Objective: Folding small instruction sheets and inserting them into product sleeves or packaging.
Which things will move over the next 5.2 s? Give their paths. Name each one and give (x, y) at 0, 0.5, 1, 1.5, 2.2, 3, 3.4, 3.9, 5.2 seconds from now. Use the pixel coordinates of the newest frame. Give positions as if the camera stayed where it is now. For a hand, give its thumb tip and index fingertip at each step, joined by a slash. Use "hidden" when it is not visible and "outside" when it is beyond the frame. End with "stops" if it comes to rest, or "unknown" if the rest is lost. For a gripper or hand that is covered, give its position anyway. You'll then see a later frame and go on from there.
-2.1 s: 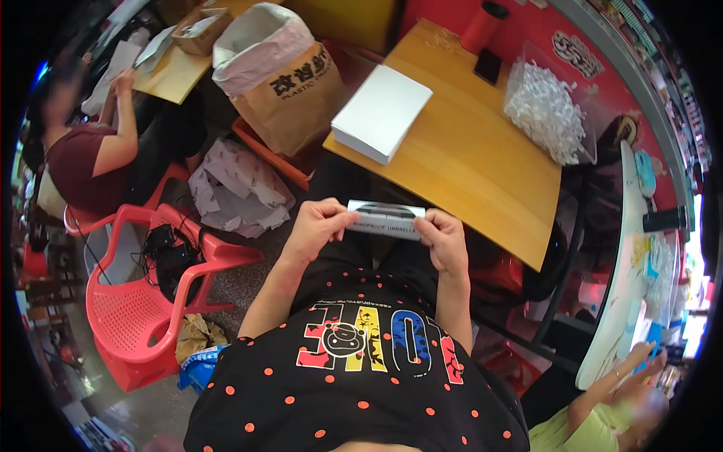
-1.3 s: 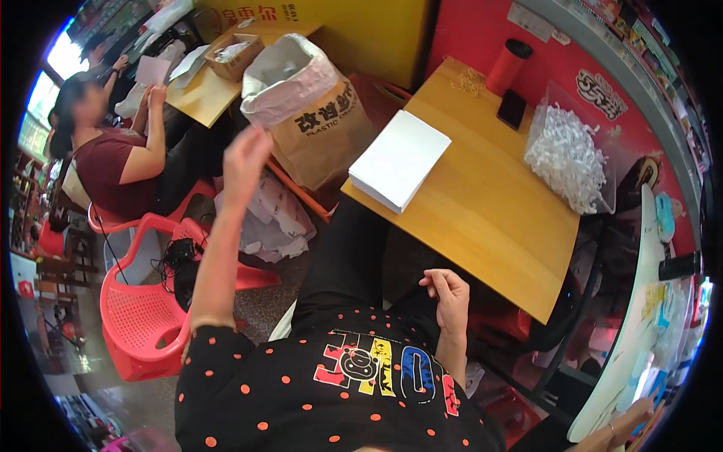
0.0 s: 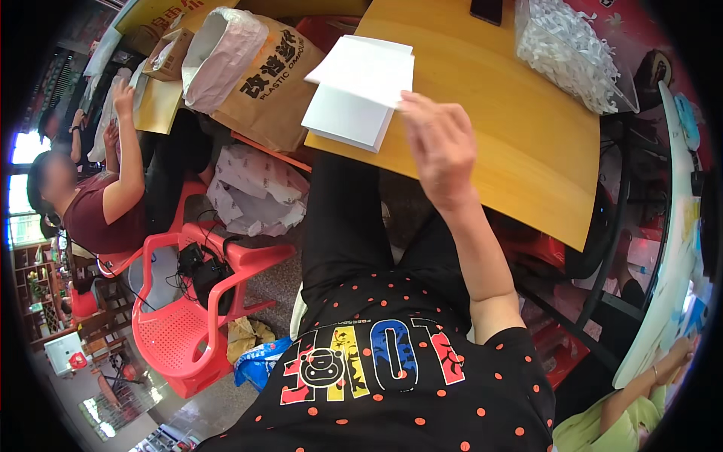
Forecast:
printed umbrella paper sleeve: (364, 71) (365, 203) (380, 230) (378, 211) (388, 187) (385, 183) (383, 186) (382, 185) (381, 179)
left hand: (307, 354)/(313, 362) (252, 206)/(316, 202) (355, 208)/(366, 174) (346, 227)/(359, 226) (357, 207)/(369, 201) (360, 199)/(369, 191) (358, 197)/(367, 190) (353, 190)/(372, 189) (352, 181)/(369, 179)
right hand: (412, 119)/(408, 105) (438, 219)/(432, 213) (429, 283)/(428, 279) (428, 205)/(425, 203) (433, 183)/(435, 180) (427, 181)/(430, 176) (426, 184)/(430, 178) (427, 186)/(427, 178) (403, 187)/(399, 183)

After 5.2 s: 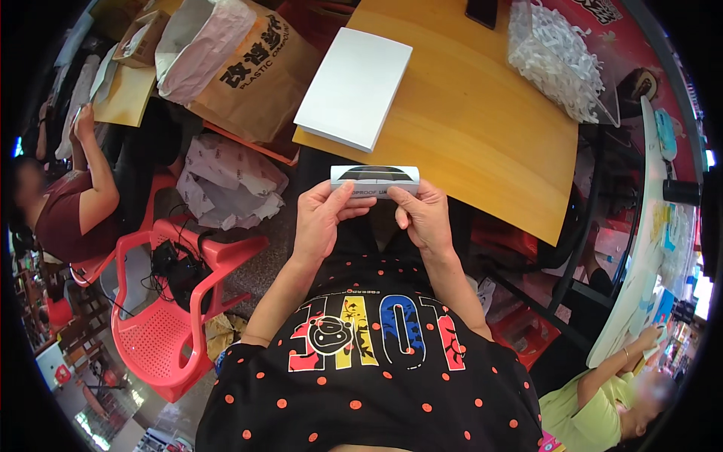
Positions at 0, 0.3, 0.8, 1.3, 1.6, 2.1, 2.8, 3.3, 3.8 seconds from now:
left hand: (346, 182)/(361, 180) (354, 183)/(367, 180) (358, 188)/(368, 182) (358, 192)/(363, 181) (361, 197)/(365, 183) (361, 200)/(365, 185) (364, 199)/(363, 187) (361, 207)/(357, 193) (355, 212)/(354, 199)
right hand: (395, 189)/(391, 184) (398, 189)/(394, 181) (396, 191)/(393, 182) (413, 193)/(418, 190) (409, 195)/(414, 190) (410, 196)/(413, 188) (410, 191)/(414, 187) (421, 184)/(419, 179) (411, 194)/(414, 198)

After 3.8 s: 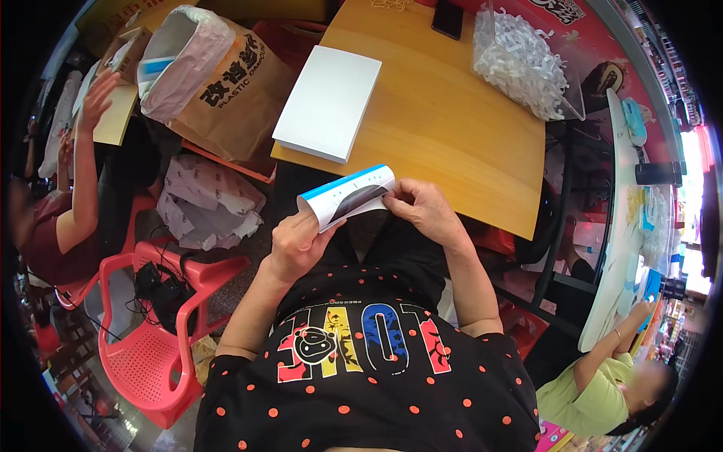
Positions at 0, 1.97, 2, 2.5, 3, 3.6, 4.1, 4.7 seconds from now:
printed umbrella paper sleeve: (347, 197) (381, 195) (376, 193) (352, 184) (352, 192) (368, 188) (364, 186) (239, 115)
left hand: (334, 221)/(333, 208) (354, 204)/(363, 198) (351, 200)/(361, 196) (327, 188)/(338, 184) (330, 199)/(339, 195) (360, 197)/(359, 191) (329, 188)/(336, 195) (208, 143)/(213, 161)
right hand: (386, 200)/(390, 204) (566, 69)/(564, 65) (568, 67)/(568, 63) (406, 193)/(413, 189) (400, 196)/(401, 188) (384, 195)/(385, 181) (405, 190)/(396, 193) (426, 175)/(414, 177)

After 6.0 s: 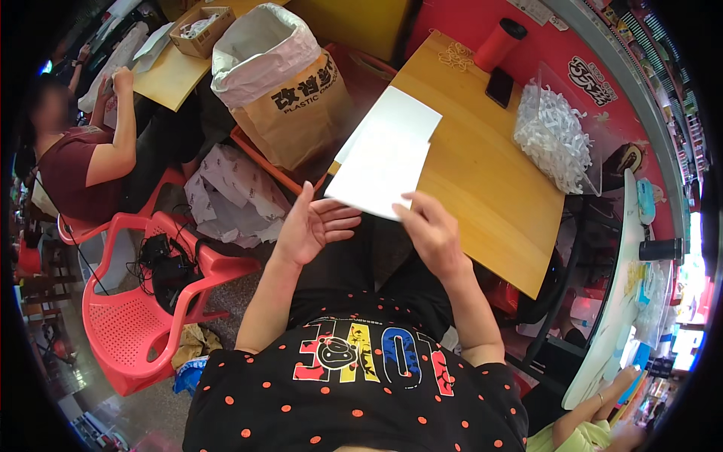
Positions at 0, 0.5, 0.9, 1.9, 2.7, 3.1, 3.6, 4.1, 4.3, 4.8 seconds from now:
printed umbrella paper sleeve: (380, 172) (387, 237) (394, 235) (392, 225) (393, 228) (392, 228) (386, 226) (391, 226) (390, 227) (384, 217)
left hand: (311, 189)/(344, 202) (353, 239)/(371, 225) (364, 249)/(381, 251) (369, 237)/(375, 230) (370, 234)/(381, 230) (368, 234)/(381, 230) (362, 230)/(377, 229) (371, 234)/(382, 230) (373, 236)/(382, 230) (367, 233)/(373, 223)
right hand: (406, 221)/(400, 209) (431, 250)/(429, 246) (424, 234)/(420, 231) (424, 231)/(429, 229) (427, 231)/(429, 228) (424, 230)/(422, 223) (417, 232)/(412, 227) (417, 230)/(411, 226) (416, 230)/(410, 225) (417, 237)/(421, 233)

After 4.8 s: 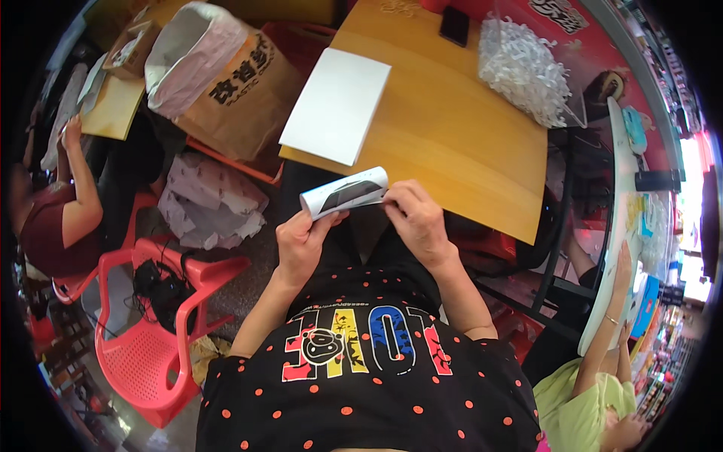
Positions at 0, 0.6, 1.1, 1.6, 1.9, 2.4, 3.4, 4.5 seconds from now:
printed umbrella paper sleeve: (345, 192) (351, 188) (350, 190) (354, 193) (359, 199) (363, 204) (385, 207) (371, 185)
left hand: (332, 212)/(336, 200) (339, 211)/(343, 198) (342, 214)/(341, 200) (343, 218)/(340, 204) (343, 225)/(343, 211) (343, 233)/(348, 220) (363, 233)/(369, 220) (345, 188)/(355, 185)
right hand: (388, 205)/(390, 199) (390, 208)/(394, 199) (392, 204)/(394, 194) (407, 188)/(406, 186) (405, 200)/(401, 198) (402, 203)/(401, 203) (416, 265)/(420, 258) (415, 199)/(420, 194)

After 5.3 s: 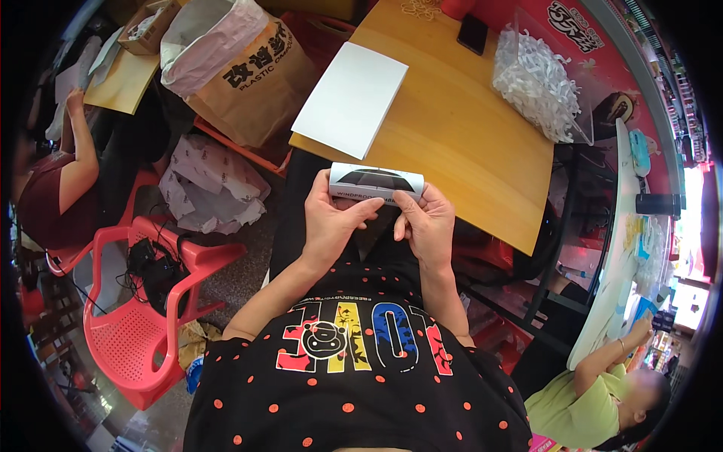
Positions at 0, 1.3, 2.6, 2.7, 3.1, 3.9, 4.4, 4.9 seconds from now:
printed umbrella paper sleeve: (376, 184) (157, 39) hidden hidden hidden hidden hidden hidden
printed umbrella paper sleeve: (350, 99) (350, 99) (326, 150) (323, 198) (361, 223) (364, 203) stops
left hand: (374, 199)/(358, 182) (141, 68)/(150, 83) (270, 162)/(312, 170) (282, 166)/(315, 162) (339, 222)/(355, 198) (326, 217)/(336, 208) (339, 211)/(350, 199) (345, 211)/(352, 203)
right hand: (400, 195)/(397, 187) (452, 184)/(437, 185) (373, 200)/(364, 188) (378, 235)/(371, 225) (411, 217)/(407, 216) (405, 204)/(403, 199) (397, 200)/(397, 198) (396, 203)/(399, 197)

